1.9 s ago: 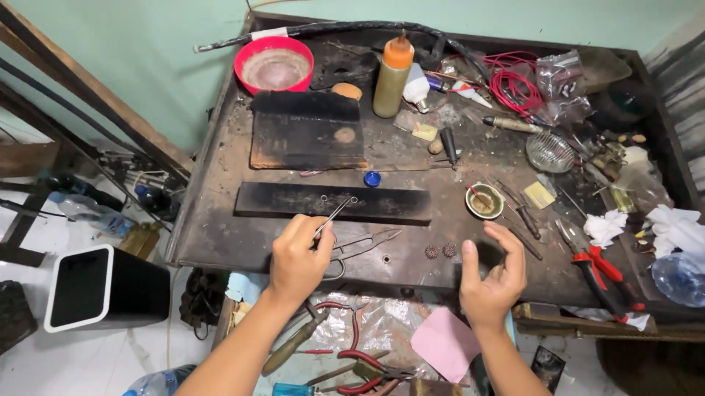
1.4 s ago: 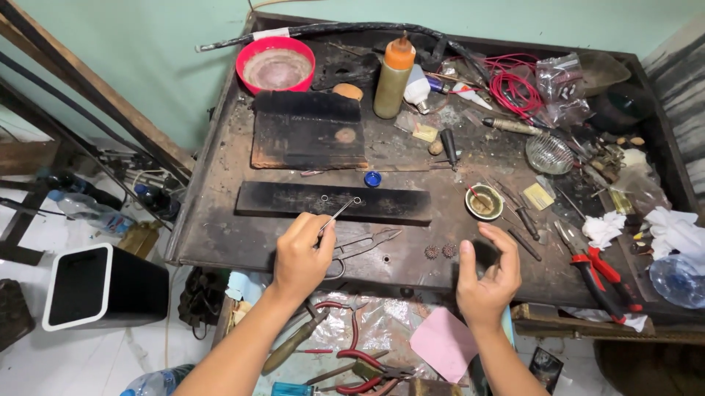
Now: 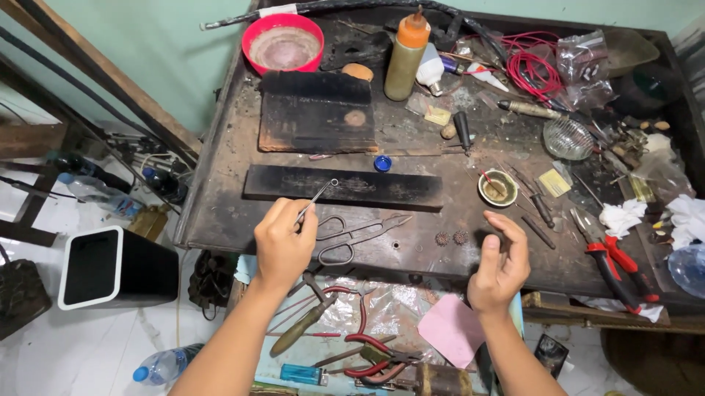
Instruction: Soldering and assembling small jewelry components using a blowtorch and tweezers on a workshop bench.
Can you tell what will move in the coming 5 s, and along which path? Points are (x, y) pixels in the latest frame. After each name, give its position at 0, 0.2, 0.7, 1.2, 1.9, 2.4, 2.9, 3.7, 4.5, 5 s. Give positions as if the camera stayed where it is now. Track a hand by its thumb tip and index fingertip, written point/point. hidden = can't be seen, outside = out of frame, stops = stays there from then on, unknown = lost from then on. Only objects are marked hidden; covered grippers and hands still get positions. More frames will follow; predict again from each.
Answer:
metal tweezers: (312, 201) (349, 226) (391, 258) (397, 258) (377, 266) (393, 269) (396, 278) (377, 304) (371, 303) hidden
beaded copper jewelry piece: (442, 238) (442, 238) (442, 238) (442, 238) (442, 238) (442, 238) (442, 238) (473, 228) (460, 233) (439, 231)
tiny wire ring: (334, 181) (376, 206) (416, 247) (422, 247) (404, 257) (418, 259) stops
left hand: (309, 207)/(313, 204) (347, 229)/(349, 230) (385, 262)/(385, 264) (395, 264)/(394, 260) (382, 267)/(381, 264) (386, 274)/(387, 272) (390, 281)/(392, 281) (363, 301)/(361, 303) (360, 352)/(344, 343) (379, 289)/(394, 266)
right hand: (495, 238)/(492, 221) (494, 239)/(491, 222) (487, 239)/(481, 222) (489, 236)/(479, 222) (489, 235)/(480, 221) (496, 234)/(487, 219) (446, 246)/(445, 221) (466, 230)/(479, 221) (454, 240)/(466, 223) (437, 243)/(451, 221)

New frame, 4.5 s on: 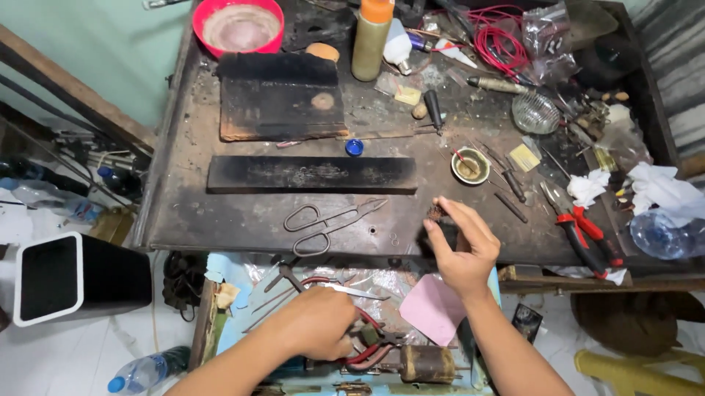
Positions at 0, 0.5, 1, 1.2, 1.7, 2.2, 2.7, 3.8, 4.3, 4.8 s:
beaded copper jewelry piece: (434, 212) (413, 212) (405, 235) (404, 237) (397, 243) (396, 249) (399, 251) (398, 254) (402, 257) (401, 260)
small flat metal file: hidden (351, 265) (385, 245) (384, 251) (379, 257) (378, 258) (381, 261) (381, 264) stops
left hand: (343, 340)/(326, 333) (356, 276)/(370, 251) (379, 256)/(390, 227) (376, 267)/(388, 238) (372, 271)/(384, 244) (373, 272)/(382, 243) (374, 278)/(386, 251) (374, 279)/(385, 253) (375, 280)/(391, 260) (372, 277)/(391, 262)
right hand: (428, 220)/(439, 203) (411, 224)/(424, 201) (405, 247)/(421, 224) (404, 249)/(416, 233) (395, 257)/(407, 248) (393, 260)/(403, 259) (400, 257)/(408, 257) (397, 259)/(409, 255) (407, 258)/(414, 260) (418, 258)/(414, 259)

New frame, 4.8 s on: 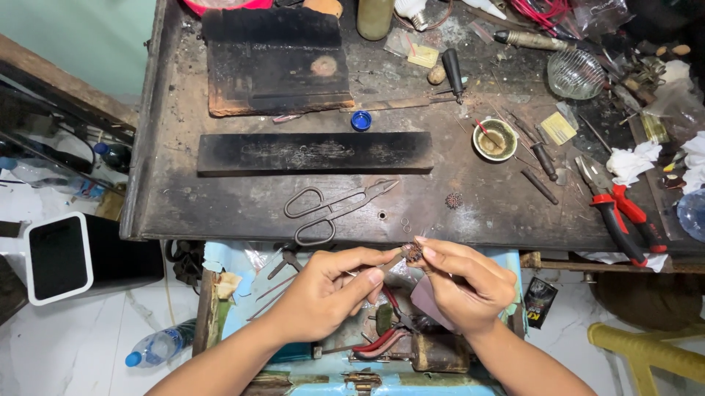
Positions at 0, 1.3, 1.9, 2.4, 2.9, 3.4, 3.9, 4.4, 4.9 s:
beaded copper jewelry piece: (413, 253) (408, 238) (411, 239) (409, 241) (410, 237) (405, 242) (406, 244) (407, 243) (414, 245)
small flat metal file: (389, 264) (372, 245) (386, 255) (390, 257) (387, 252) (387, 253) (388, 253) stops
left hand: (380, 275)/(402, 256) (364, 256)/(382, 235) (374, 267)/(397, 238) (376, 270)/(399, 241) (381, 271)/(393, 233) (380, 273)/(391, 236) (382, 274)/(393, 238) (382, 272)/(394, 240) (381, 272)/(400, 245)
right hand: (431, 251)/(427, 254) (413, 247)/(426, 232) (416, 251)/(423, 236) (411, 250)/(423, 245) (413, 246)/(424, 239) (406, 253)/(419, 244) (404, 253)/(420, 247) (410, 249)/(416, 258) (420, 248)/(423, 262)

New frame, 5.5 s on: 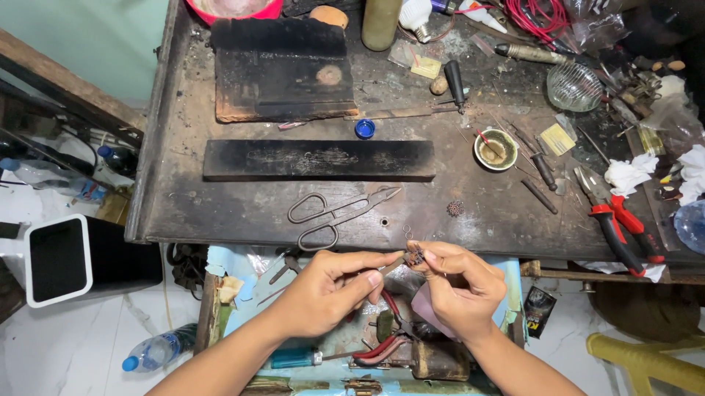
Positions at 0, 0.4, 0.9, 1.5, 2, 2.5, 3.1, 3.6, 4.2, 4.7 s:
small flat metal file: (389, 267) (387, 268) (383, 265) (384, 265) (384, 265) (378, 251) (386, 254) (387, 258) (390, 260) (390, 262)
left hand: (379, 277)/(403, 258) (376, 276)/(400, 260) (371, 271)/(396, 258) (371, 272)/(393, 259) (371, 273)/(396, 261) (369, 261)/(387, 243) (374, 267)/(394, 241) (375, 272)/(397, 244) (384, 278)/(398, 244) (385, 278)/(397, 247)
right hand: (425, 258)/(427, 271) (425, 258)/(425, 272) (414, 260)/(420, 266) (413, 260)/(415, 265) (415, 259)/(416, 266) (413, 264)/(424, 262) (416, 258)/(420, 243) (411, 259)/(420, 243) (412, 261)/(423, 251) (406, 265)/(418, 264)

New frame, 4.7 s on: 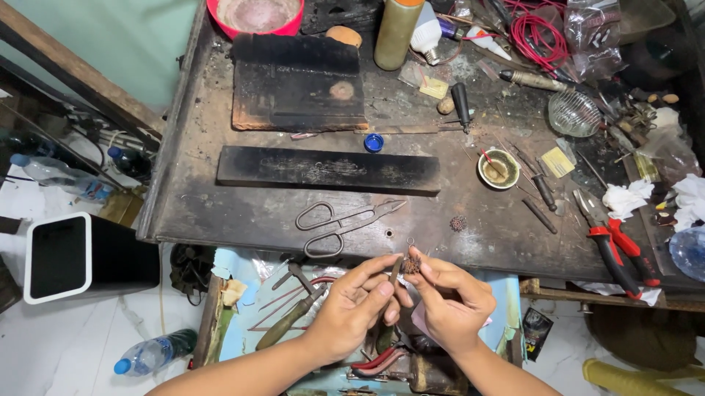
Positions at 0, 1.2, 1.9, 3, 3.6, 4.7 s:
left hand: (388, 288)/(401, 258) (388, 290)/(407, 260) (389, 294)/(411, 273) (383, 290)/(406, 274) (380, 289)/(404, 274) (383, 286)/(406, 261)
right hand: (409, 276)/(421, 276) (419, 272)/(428, 264) (429, 269)/(434, 290) (429, 270)/(434, 291) (427, 268)/(434, 290) (423, 268)/(435, 243)

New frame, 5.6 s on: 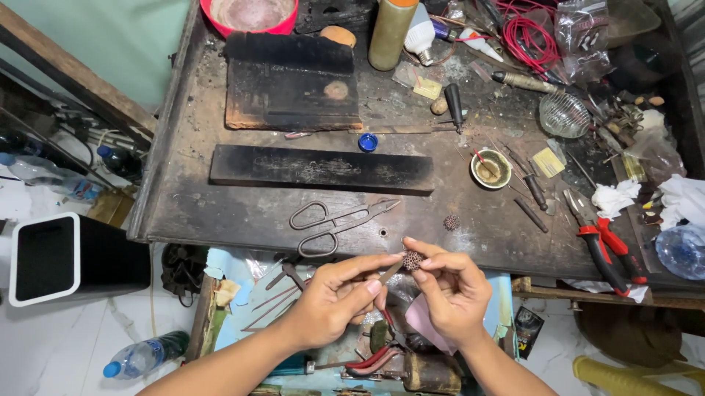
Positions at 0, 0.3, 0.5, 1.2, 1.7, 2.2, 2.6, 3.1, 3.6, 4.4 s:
right hand: (417, 273)/(425, 268) (419, 272)/(425, 274) (422, 270)/(424, 276) (424, 272)/(424, 276) (424, 272)/(423, 276) (419, 270)/(427, 266) (418, 268)/(422, 267) (410, 269)/(422, 266) (406, 274)/(413, 280) (415, 278)/(423, 281)

